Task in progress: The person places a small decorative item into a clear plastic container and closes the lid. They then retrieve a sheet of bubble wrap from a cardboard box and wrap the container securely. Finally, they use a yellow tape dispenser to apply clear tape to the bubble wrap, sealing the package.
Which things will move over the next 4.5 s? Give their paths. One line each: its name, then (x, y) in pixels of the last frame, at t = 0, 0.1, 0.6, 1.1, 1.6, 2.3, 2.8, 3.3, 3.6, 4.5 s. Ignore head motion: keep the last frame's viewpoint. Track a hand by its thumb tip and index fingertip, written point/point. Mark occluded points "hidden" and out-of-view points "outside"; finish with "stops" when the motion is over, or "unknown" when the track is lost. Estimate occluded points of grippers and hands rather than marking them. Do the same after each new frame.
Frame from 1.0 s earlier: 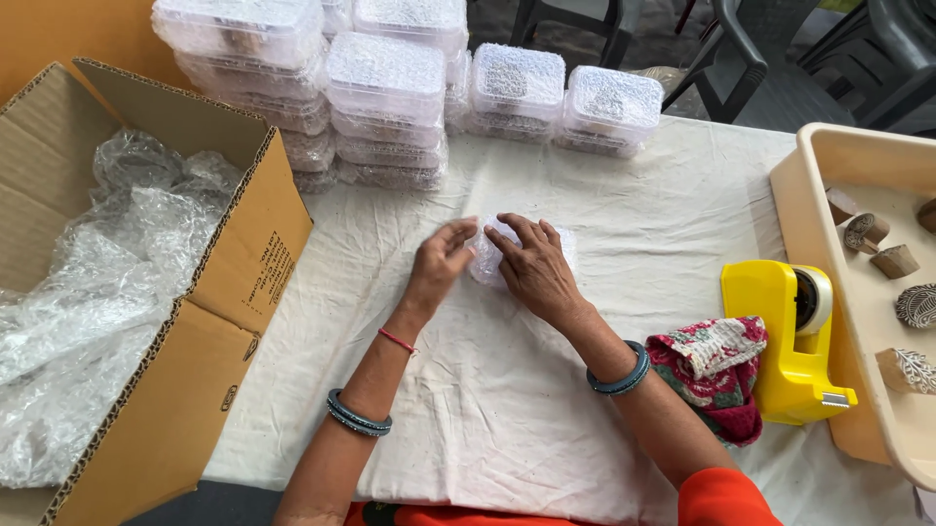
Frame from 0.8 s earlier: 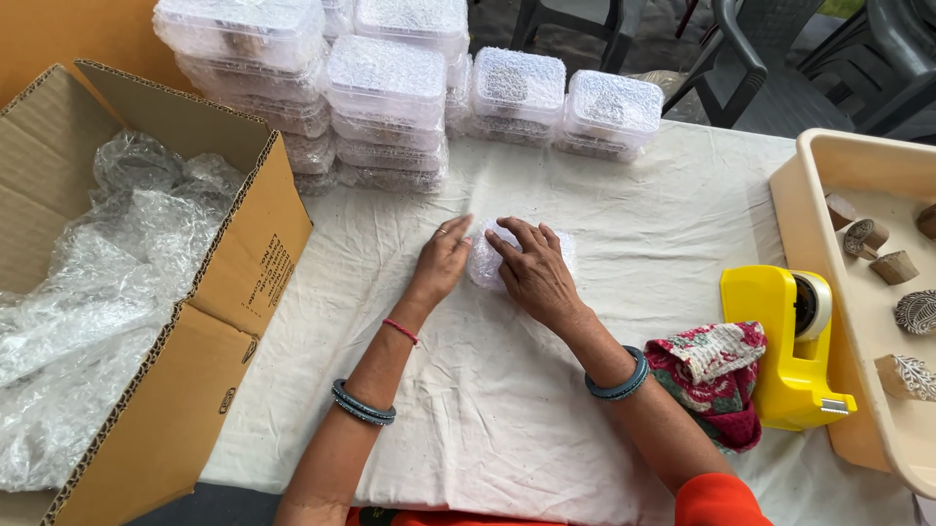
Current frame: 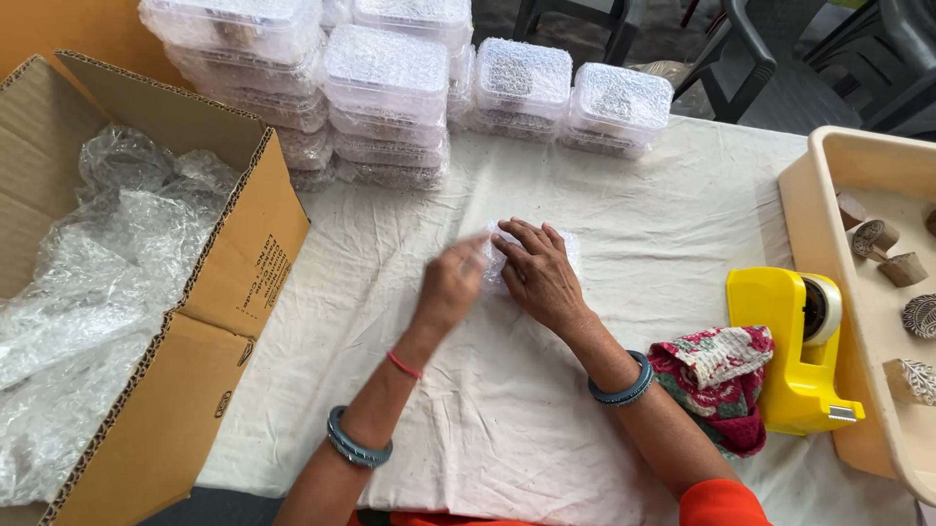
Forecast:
left hand: (480, 254)/(478, 221) (467, 231)/(465, 205) (479, 233)/(473, 216) (486, 226)/(473, 193) (469, 240)/(461, 219) (483, 264)/(478, 230) (474, 254)/(475, 225) (486, 258)/(490, 229) (490, 263)/(494, 233) (473, 264)/(479, 242)
right hand: (509, 262)/(496, 236) (509, 261)/(496, 235) (507, 262)/(494, 234) (504, 260)/(495, 238) (508, 262)/(494, 234) (506, 260)/(493, 233) (507, 259)/(492, 234) (509, 260)/(498, 231) (583, 260)/(584, 230) (832, 393)/(825, 395)

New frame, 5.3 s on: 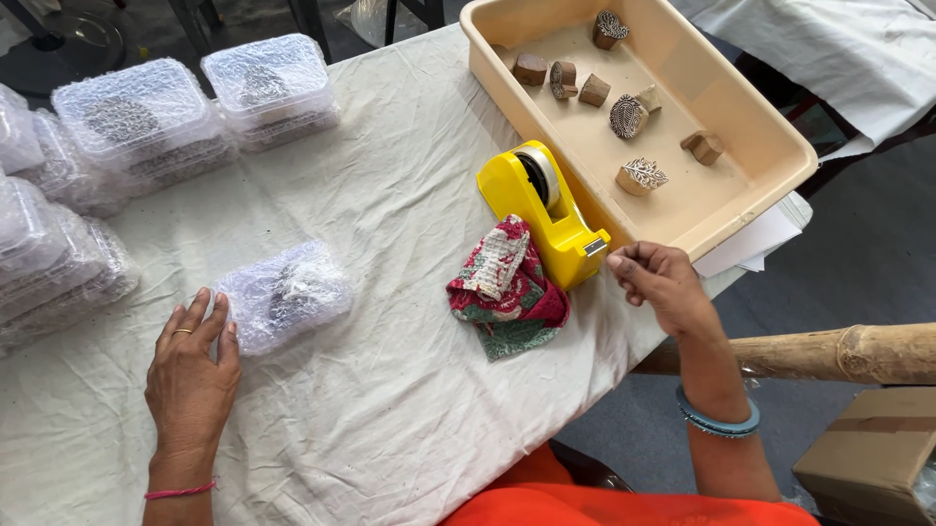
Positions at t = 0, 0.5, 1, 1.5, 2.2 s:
strip of clear tape: (608, 256) (605, 270) (370, 300) (245, 294) (276, 278)
left hand: (232, 326)/(227, 302) (235, 320)/(228, 292) (250, 319)/(232, 291) (247, 318)/(223, 288) (256, 310)/(235, 281)
right hand: (616, 260)/(612, 263) (605, 274)/(607, 280) (368, 298)/(386, 297) (241, 297)/(270, 287) (291, 275)/(320, 252)

